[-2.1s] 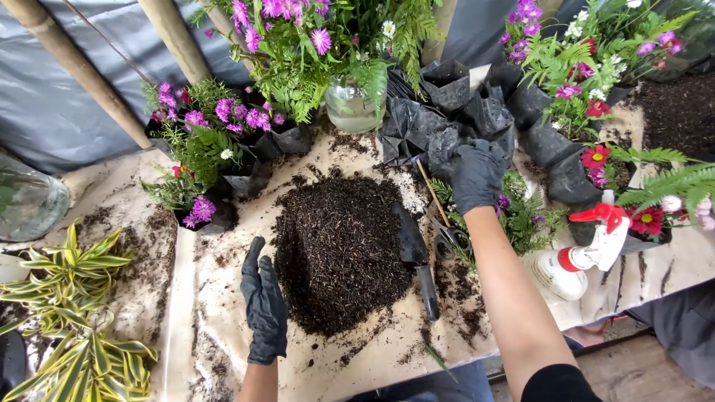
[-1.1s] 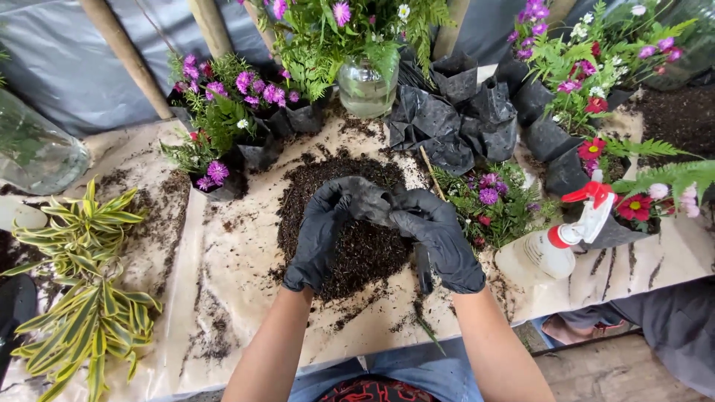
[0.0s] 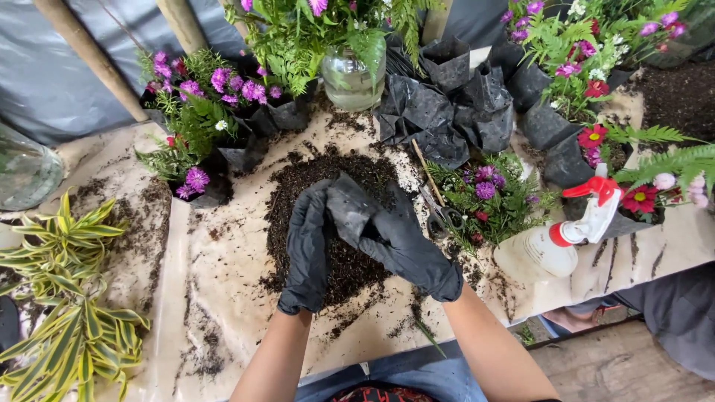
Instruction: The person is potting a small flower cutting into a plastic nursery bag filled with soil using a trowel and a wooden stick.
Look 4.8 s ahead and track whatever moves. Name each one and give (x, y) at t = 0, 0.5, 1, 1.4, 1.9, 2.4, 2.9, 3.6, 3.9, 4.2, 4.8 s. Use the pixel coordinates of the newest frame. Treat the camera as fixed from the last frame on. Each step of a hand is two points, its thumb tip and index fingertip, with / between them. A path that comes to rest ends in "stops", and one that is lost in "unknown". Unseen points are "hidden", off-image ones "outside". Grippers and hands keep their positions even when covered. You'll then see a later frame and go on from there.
black plastic nursery bag: (352, 208) (300, 213) (295, 218) (294, 219) (293, 234) (344, 249) (359, 247) (317, 253) (286, 262) (270, 270) (249, 275)
black hand trowel: (402, 203) (402, 203) (402, 203) (402, 203) (402, 203) (402, 203) (402, 203) (402, 203) (401, 232) (403, 235) (370, 312)
dusty black nursery bag: hidden (419, 108) (401, 108) (400, 116) stops
folded black nursery bag: (446, 65) (446, 65) (437, 67) (438, 84) stops
upright-sided black nursery bag: (488, 89) (485, 88) (475, 92) stops
crumpled black nursery bag: (489, 126) (473, 127) (463, 127) (457, 114) (479, 148) stops
left hand: (316, 190)/(326, 180) (261, 215)/(265, 195) (260, 226)/(259, 203) (254, 226)/(262, 206) (250, 235)/(267, 213) (303, 236)/(307, 220) (315, 224)/(318, 212) (276, 243)/(294, 231) (248, 262)/(261, 242) (238, 272)/(254, 248) (217, 285)/(233, 256)
right hand: (374, 210)/(364, 186) (458, 111)/(501, 89) (412, 136)/(432, 122) (464, 107)/(470, 102) (422, 173)/(415, 168) (351, 269)/(321, 243) (392, 235)/(354, 240) (396, 275)/(412, 247) (409, 276)/(422, 239) (412, 246)/(411, 219) (432, 290)/(418, 292)

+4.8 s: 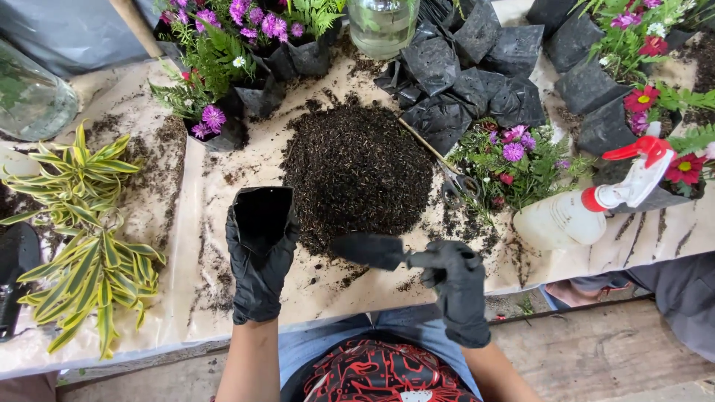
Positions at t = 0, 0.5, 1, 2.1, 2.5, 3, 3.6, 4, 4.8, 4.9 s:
black plastic nursery bag: (264, 218) (270, 220) (285, 221) (309, 215) (309, 218) (266, 220) (271, 225) (298, 224) (344, 230) (348, 222)
black hand trowel: (391, 255) (374, 248) (374, 234) (379, 208) (331, 214) (359, 266) (373, 229) (341, 227) (438, 204) (437, 202)
left hand: (232, 224)/(248, 198) (235, 219)/(263, 205) (254, 215)/(276, 210) (274, 214)/(283, 202) (274, 221)/(296, 207) (237, 229)/(261, 213) (243, 232)/(258, 215) (262, 231)/(279, 218) (315, 236)/(335, 227) (321, 226)/(338, 216)
right hand: (449, 247)/(433, 249) (422, 242)/(408, 239) (418, 224)/(405, 220) (445, 203)/(439, 203) (389, 212)/(391, 210) (409, 244)/(403, 254) (429, 231)/(419, 230) (389, 239)/(394, 232) (449, 243)/(446, 228) (444, 247)/(441, 224)

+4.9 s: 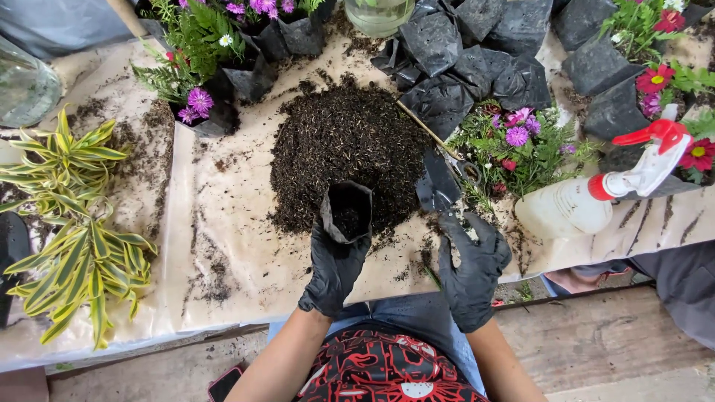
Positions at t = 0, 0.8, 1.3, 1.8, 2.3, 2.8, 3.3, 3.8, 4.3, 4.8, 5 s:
black plastic nursery bag: (346, 212) (367, 226) (369, 220) (366, 219) (364, 231) stops
thin wooden stick: (429, 130) (429, 130) (415, 118) (486, 101) (382, 211) (396, 216) (381, 205) (392, 208) (377, 204) (409, 213) (406, 226)
left hand: (318, 216)/(336, 205) (373, 267)/(332, 221) (375, 245)/(345, 214) (372, 264)/(344, 218) (365, 247)/(356, 225) (358, 222)/(342, 194) (349, 210)/(350, 204) (343, 203)/(344, 205) (346, 196)/(344, 202) (341, 217)/(336, 225) (361, 214)/(352, 193)
right hand: (445, 239)/(442, 216) (394, 239)/(380, 216) (426, 134)/(437, 129) (461, 107)/(486, 83) (372, 225)/(369, 213) (378, 225)/(382, 206) (375, 221)/(380, 204) (380, 219)/(380, 204) (364, 207)/(362, 194) (364, 221)/(363, 210) (373, 223)/(373, 213)

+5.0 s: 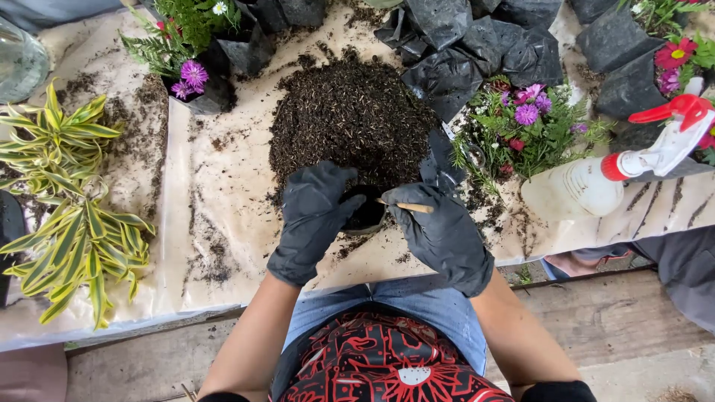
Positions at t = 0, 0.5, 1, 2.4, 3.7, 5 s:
black plastic nursery bag: (363, 210) (363, 212) (364, 212) (361, 217) (339, 229) (355, 213)
thin wooden stick: (409, 207) (379, 181) (380, 187) (374, 173) (366, 198) (423, 103)
left hand: (363, 194)/(354, 172) (369, 186)/(358, 179) (372, 184)/(360, 179) (344, 224)/(339, 216) (336, 251)/(334, 236) (346, 203)/(311, 194)
right hand: (375, 204)/(375, 193) (367, 188)/(369, 174) (373, 200)/(367, 185) (359, 197)/(362, 175) (352, 205)/(349, 199) (441, 217)/(467, 187)

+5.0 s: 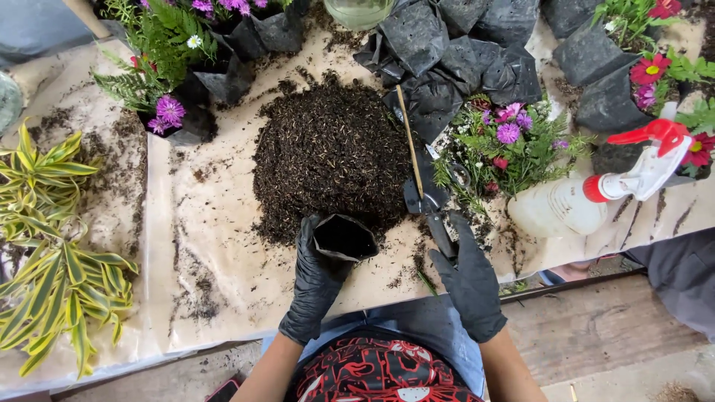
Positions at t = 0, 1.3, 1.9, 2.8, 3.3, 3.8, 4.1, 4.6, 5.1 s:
black hand trowel: (429, 210) (440, 222) (446, 213) (434, 229) (441, 224) (431, 234) (422, 219) (439, 230) (385, 249)
left hand: (334, 230)/(298, 221) (342, 256)/(312, 220) (310, 217)/(317, 219) (360, 260)/(309, 226) (361, 264)/(311, 239) (351, 261)/(331, 241) (347, 254)/(341, 237) (347, 260)/(345, 255) (344, 260)/(344, 256)
right hand: (431, 242)/(455, 209) (473, 258)/(474, 251) (503, 247)/(505, 241) (469, 275)/(464, 275) (464, 260)/(464, 256) (469, 267)/(470, 265) (469, 252)/(463, 245) (500, 270)/(495, 261) (414, 276)/(422, 293)

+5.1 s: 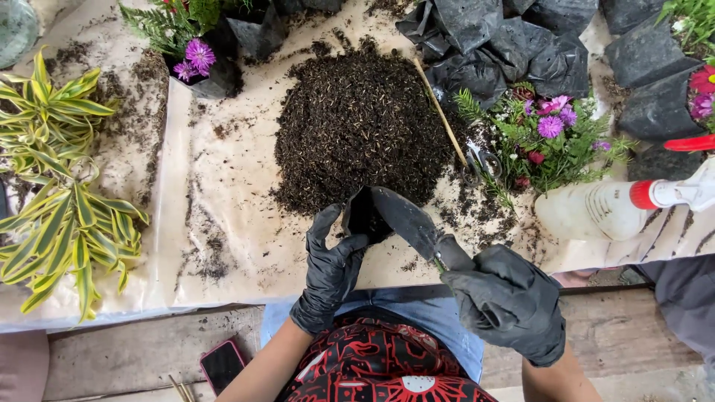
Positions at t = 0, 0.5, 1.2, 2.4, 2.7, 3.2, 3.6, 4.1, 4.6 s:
black hand trowel: (420, 231) (497, 230) (455, 210) stops
metal scissors with dark handles: (483, 159) (483, 159) (483, 159) (483, 159) (483, 159) (472, 160) (469, 153) (498, 137) (506, 161)
left hand: (361, 239)/(363, 234) (339, 243)/(343, 231) (342, 235)/(349, 224) (343, 240)/(347, 225) (346, 239)/(348, 221) (345, 244)/(349, 226) (346, 243)/(349, 226) (345, 240)/(348, 226) (357, 238)/(332, 210)
right hand: (446, 263)/(455, 281) (533, 272)/(542, 272) (461, 169)/(472, 154) (476, 253)/(483, 218) (479, 224)/(487, 204) (483, 166)/(490, 153) (468, 167)/(481, 152) (514, 144)/(519, 124) (502, 214)/(508, 195)

